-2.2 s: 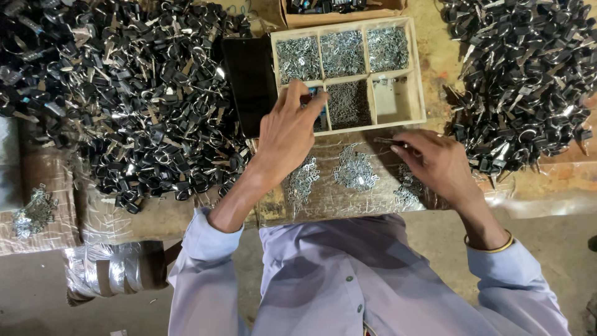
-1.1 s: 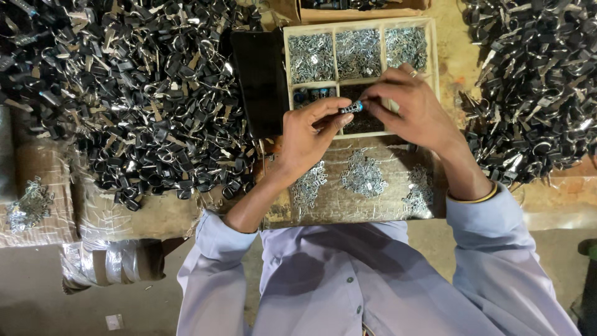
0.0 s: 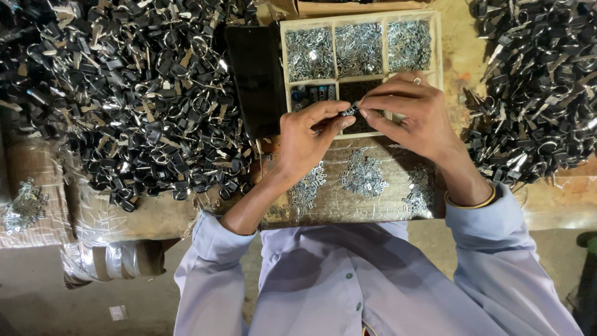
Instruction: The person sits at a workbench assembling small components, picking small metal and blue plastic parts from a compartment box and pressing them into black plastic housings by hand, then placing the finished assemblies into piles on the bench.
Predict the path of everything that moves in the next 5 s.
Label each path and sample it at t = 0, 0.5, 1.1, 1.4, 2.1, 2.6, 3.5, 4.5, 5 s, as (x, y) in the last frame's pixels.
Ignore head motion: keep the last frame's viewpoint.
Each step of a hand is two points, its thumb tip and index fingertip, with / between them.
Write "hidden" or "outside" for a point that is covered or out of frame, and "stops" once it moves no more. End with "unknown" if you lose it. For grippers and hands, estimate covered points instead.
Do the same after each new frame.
right hand: (367, 116)/(365, 107) (364, 118)/(363, 107) (364, 117)/(364, 109) (371, 101)/(374, 93) (363, 112)/(358, 106) (360, 116)/(358, 108) (367, 103)/(371, 97) (361, 111)/(356, 104) (359, 111)/(353, 104)

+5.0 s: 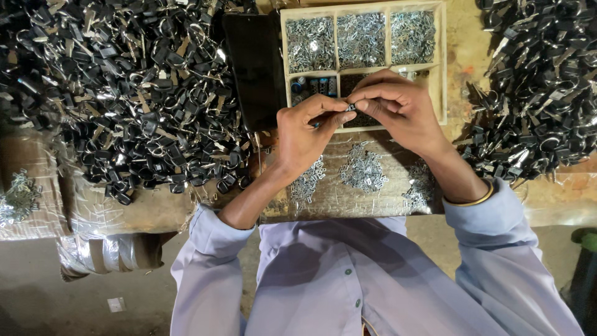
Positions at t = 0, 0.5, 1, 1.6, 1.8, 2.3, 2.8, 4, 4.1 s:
right hand: (361, 105)/(355, 98) (362, 106)/(355, 97) (368, 90)/(373, 87) (365, 93)/(368, 85) (363, 101)/(362, 91) (366, 105)/(363, 96) (368, 107)/(365, 96) (371, 106)/(368, 96) (373, 105)/(370, 95)

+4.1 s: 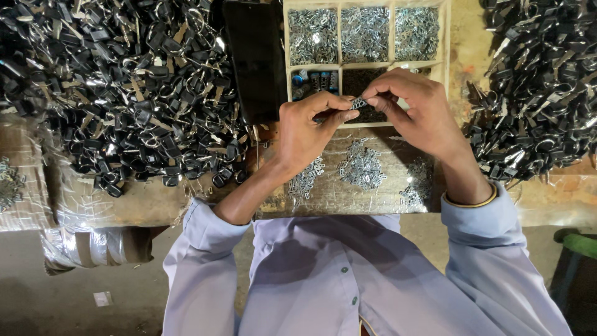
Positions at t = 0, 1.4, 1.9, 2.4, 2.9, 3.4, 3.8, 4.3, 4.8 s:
blue-capped metal lock cylinder: (357, 103) (345, 135) (333, 213) (340, 208) (343, 208) (338, 209) (337, 208) (343, 208) (311, 206)
left hand: (350, 112)/(347, 103) (336, 147)/(331, 137) (329, 221)/(324, 207) (336, 216)/(332, 203) (338, 217)/(335, 208) (334, 219)/(329, 208) (334, 218)/(328, 205) (338, 216)/(333, 206) (310, 216)/(302, 207)
right hand: (373, 102)/(370, 92) (392, 170)/(399, 160) (371, 217)/(386, 194) (359, 215)/(357, 207) (357, 214)/(359, 203) (379, 212)/(401, 184) (367, 228)/(368, 223) (349, 214)/(355, 208) (326, 200)/(328, 179)

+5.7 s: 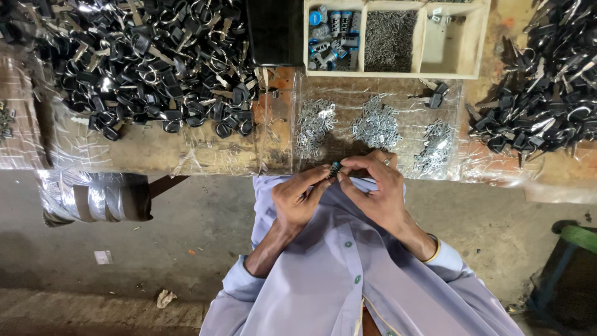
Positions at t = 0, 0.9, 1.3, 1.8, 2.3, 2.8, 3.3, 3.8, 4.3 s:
blue-capped metal lock cylinder: (333, 169) (335, 172) (339, 171) (349, 183) (335, 174) (343, 172) (349, 171) (306, 168) (336, 169)
left hand: (328, 180)/(324, 170) (333, 182)/(326, 169) (336, 182)/(330, 170) (343, 191)/(341, 182) (329, 183)/(327, 173) (338, 181)/(333, 170) (338, 182)/(339, 174) (307, 178)/(296, 171) (332, 179)/(326, 170)
right hand: (342, 176)/(346, 163) (360, 182)/(359, 174) (349, 178)/(354, 173) (388, 177)/(395, 165) (372, 200)/(367, 191) (354, 182)/(356, 175) (355, 185)/(358, 177) (338, 185)/(334, 175) (347, 176)/(359, 170)

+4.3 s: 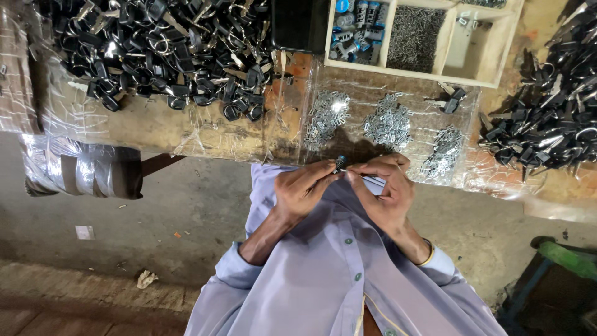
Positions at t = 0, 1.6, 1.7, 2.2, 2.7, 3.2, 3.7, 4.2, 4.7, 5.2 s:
blue-capped metal lock cylinder: (340, 164) (347, 177) (346, 176) (356, 180) hidden hidden hidden hidden hidden hidden
black-headed keys on a ring: (452, 100) (459, 164) (396, 166) (381, 173) outside hidden hidden hidden hidden hidden
black-headed keys on a ring: hidden hidden hidden hidden hidden hidden (486, 120) (438, 104) hidden hidden
blue-capped metal lock cylinder: hidden hidden hidden hidden hidden hidden hidden (359, 40) (356, 8) (391, 35)
left hand: (335, 175)/(329, 165) (345, 182)/(344, 168) (343, 181)/(343, 167) (349, 190)/(343, 175) (344, 187)/(342, 175) (326, 147)/(323, 138) (350, 53)/(350, 36) (355, 55)/(352, 33) (366, 22)/outside (387, 47)/(391, 22)
right hand: (351, 173)/(364, 168) (459, 153)/(470, 149) (387, 169)/(390, 157) (389, 189)/(370, 177) outside (492, 116)/(506, 103) (500, 113)/(498, 103) (429, 113)/(433, 100) (403, 53)/(408, 41) (404, 41)/(408, 30)

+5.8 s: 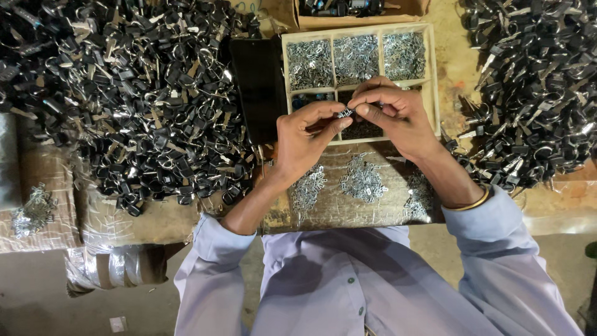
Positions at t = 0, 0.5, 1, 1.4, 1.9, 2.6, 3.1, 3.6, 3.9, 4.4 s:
left hand: (345, 122)/(341, 106) (348, 124)/(345, 111) (350, 124)/(345, 113) (349, 123)/(345, 110) (349, 127)/(343, 118) (345, 126)/(345, 113) (346, 126)/(343, 116) stops
right hand: (359, 112)/(353, 106) (360, 114)/(354, 107) (358, 116)/(352, 109) (369, 103)/(363, 96) (358, 123)/(352, 117) (361, 118)/(356, 110) (370, 106)/(362, 97) (365, 104)/(373, 100) (358, 115)/(354, 110) (368, 109)/(365, 101)

